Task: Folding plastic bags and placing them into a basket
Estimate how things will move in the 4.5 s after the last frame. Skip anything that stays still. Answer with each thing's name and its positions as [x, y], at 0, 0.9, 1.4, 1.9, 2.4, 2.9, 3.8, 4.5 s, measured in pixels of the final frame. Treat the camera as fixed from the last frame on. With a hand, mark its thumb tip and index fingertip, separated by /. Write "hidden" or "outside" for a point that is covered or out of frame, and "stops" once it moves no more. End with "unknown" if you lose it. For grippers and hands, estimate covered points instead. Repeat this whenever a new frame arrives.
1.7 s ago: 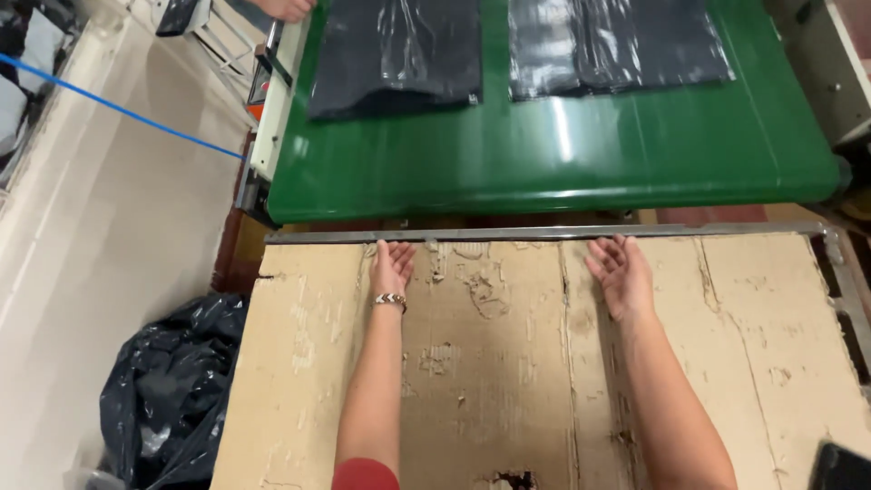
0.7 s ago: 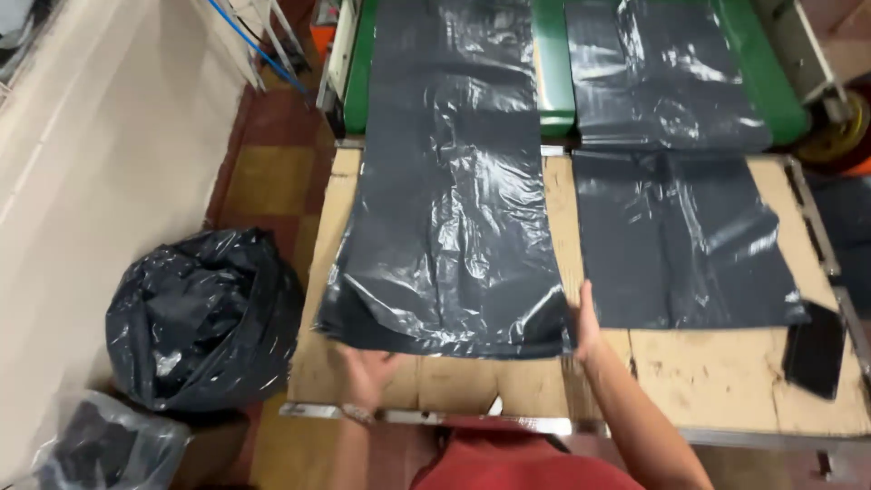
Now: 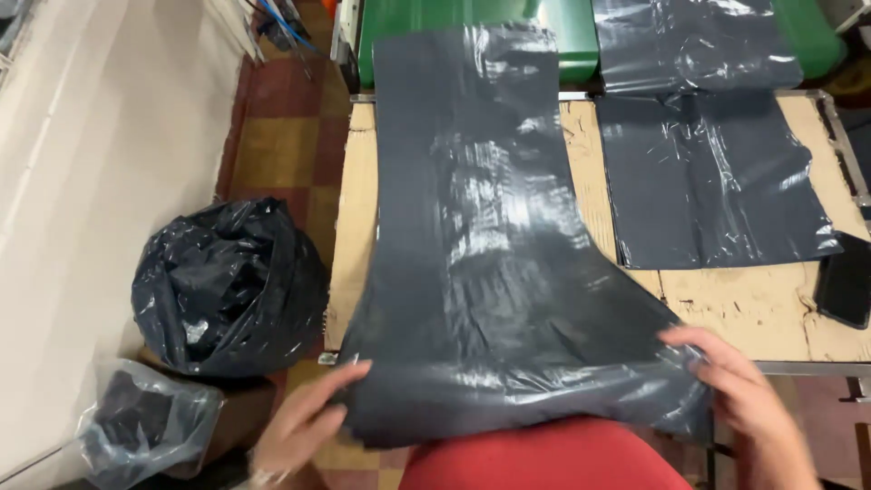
black plastic bag stack: [490, 252] [480, 205] [484, 176] [482, 190] [478, 197] [479, 195] [490, 235] [490, 255]
left hand: [344, 408]/[362, 363] [388, 174]/[375, 185] [399, 281]/[394, 301] [420, 314]/[408, 320] [423, 308]/[416, 293] [485, 243]/[475, 211] [366, 179]/[411, 194] [495, 244]/[481, 209]
right hand: [694, 362]/[667, 332] [546, 154]/[556, 151] [597, 263]/[597, 267] [589, 267]/[592, 270] [569, 275]/[587, 256] [500, 234]/[494, 205] [549, 208]/[553, 205] [476, 236]/[481, 201]

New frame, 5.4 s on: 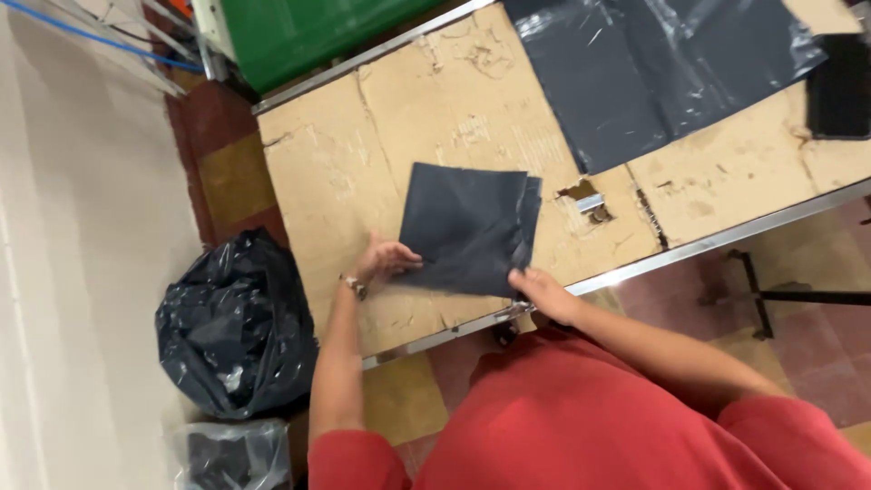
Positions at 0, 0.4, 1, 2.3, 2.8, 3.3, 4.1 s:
black plastic bag stack: [470, 229] [426, 247] [419, 253] stops
black plastic bag stack: [653, 68] [653, 68] outside [808, 127] [641, 82] [629, 96] [636, 137]
left hand: [376, 227]/[416, 254] [372, 252]/[352, 250] [665, 164]/[635, 128] [787, 348]/[728, 365] [471, 27]/[515, 25] [510, 71]/[497, 82] [473, 115]/[509, 120]
right hand: [509, 271]/[497, 283] [622, 196]/[623, 190] [733, 28]/outside outside outside outside [781, 68]/[776, 69]

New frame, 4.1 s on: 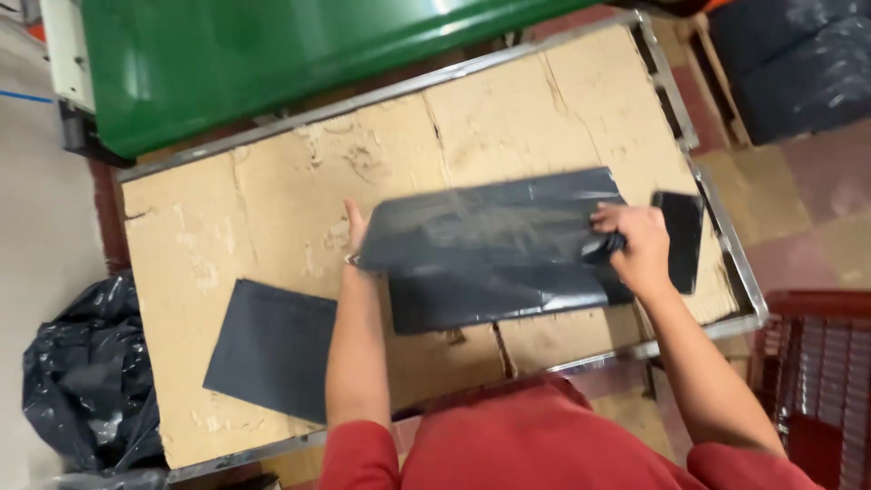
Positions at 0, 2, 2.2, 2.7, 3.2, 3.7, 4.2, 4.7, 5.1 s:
black plastic bag stack: [497, 252] [565, 333] [398, 302] [282, 349] [262, 356] [299, 412] outside outside outside
left hand: [352, 199]/[396, 202] [469, 350]/[472, 352] [317, 346]/[283, 336] [229, 333]/[214, 330] [258, 345]/[215, 326] [275, 385]/[277, 366] [748, 470]/[743, 392] outside outside
right hand: [606, 228]/[598, 232] [604, 297]/[589, 278] [464, 322]/[466, 295] [331, 351]/[342, 338] [283, 436]/[263, 395] [312, 428]/[325, 338] outside outside outside

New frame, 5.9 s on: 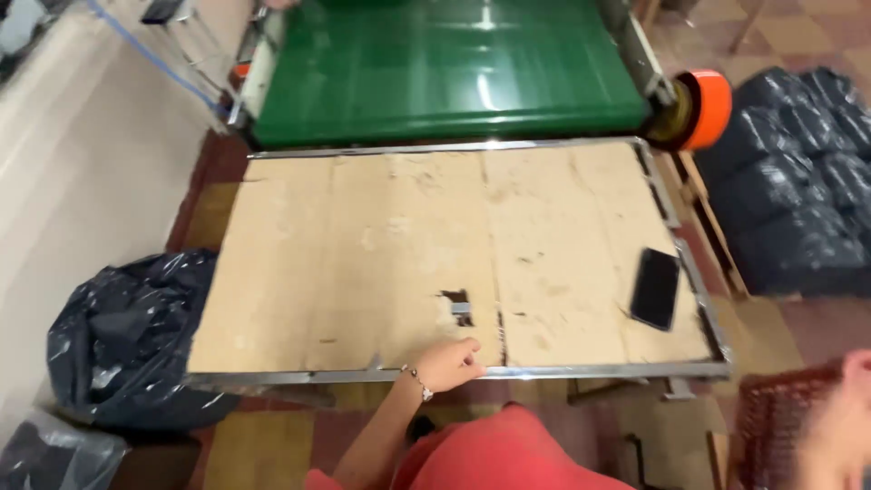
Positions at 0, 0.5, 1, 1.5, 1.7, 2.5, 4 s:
black plastic bag stack: hidden hidden outside outside outside [264, 128] [272, 222]
left hand: [483, 370]/[477, 357] [341, 378]/[329, 378] [365, 263]/[365, 256] [378, 175]/[378, 179] [365, 159]/[366, 165] [314, 256]/[303, 237] [237, 344]/[247, 331]
right hand: [845, 410]/outside [476, 274]/[493, 261] [505, 260]/[512, 254] [521, 180]/[522, 179] [525, 148]/[519, 148] [460, 251]/[415, 259] [376, 270]/[377, 259]

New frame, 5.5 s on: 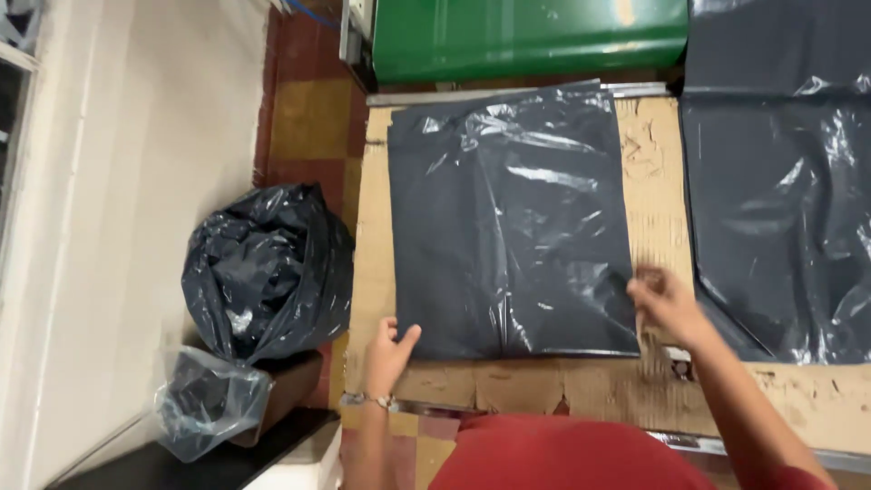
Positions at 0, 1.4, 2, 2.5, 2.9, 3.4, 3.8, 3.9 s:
black plastic bag stack: [510, 225] [497, 288] [507, 306] [515, 313] [519, 376] [488, 321] [453, 321] [453, 321]
black plastic bag stack: [778, 191] [778, 191] [778, 191] [778, 191] [778, 191] [778, 191] [756, 168] [778, 163]
left hand: [417, 329]/[397, 323] [375, 199]/[386, 187] [512, 257]/[502, 226] [457, 390]/[443, 338] [487, 345]/[495, 363] [428, 300]/[416, 291] [722, 376]/[709, 336] [770, 392]/[779, 347]
right hand: [622, 284]/[634, 272] [611, 288]/[604, 287] [511, 274]/[509, 239] [559, 310]/[567, 270] [523, 444]/[509, 423] [640, 386]/[629, 367] outside outside

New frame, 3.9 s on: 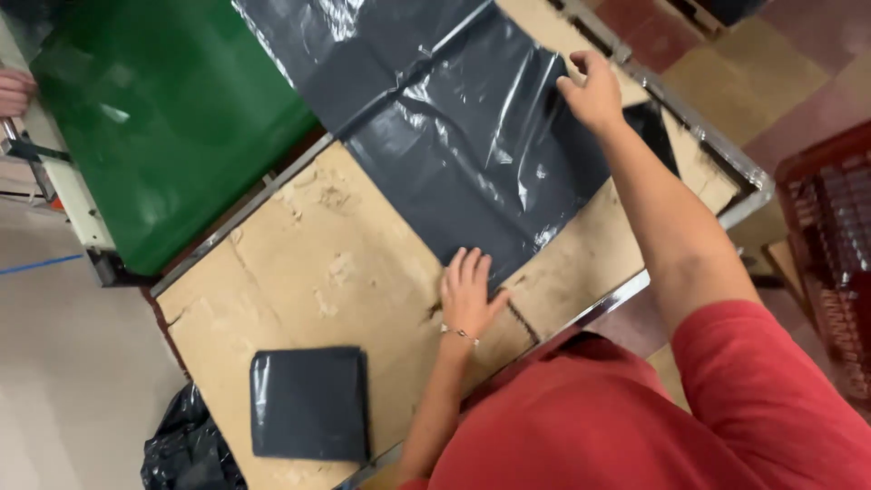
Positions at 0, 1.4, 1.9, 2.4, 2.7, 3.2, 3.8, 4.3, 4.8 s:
black plastic bag stack: [435, 122] [432, 107] [530, 285] [459, 179] [454, 192] [449, 184] [490, 222] [482, 208] [524, 264]
left hand: [508, 292]/[487, 258] [439, 308]/[428, 292] outside [358, 208]/[354, 221] [356, 221]/[347, 227] [453, 207]/[439, 187] [377, 236]/[370, 234] [444, 318]/[433, 298] [469, 257]/[488, 270]
right hand: [561, 79]/[573, 57] [553, 117]/[568, 89] [722, 308]/[725, 288] [469, 70]/[477, 62] [467, 73]/[484, 61] [429, 59]/[435, 42] [585, 202]/[575, 196] [473, 294]/[453, 274] [541, 353]/[520, 333]

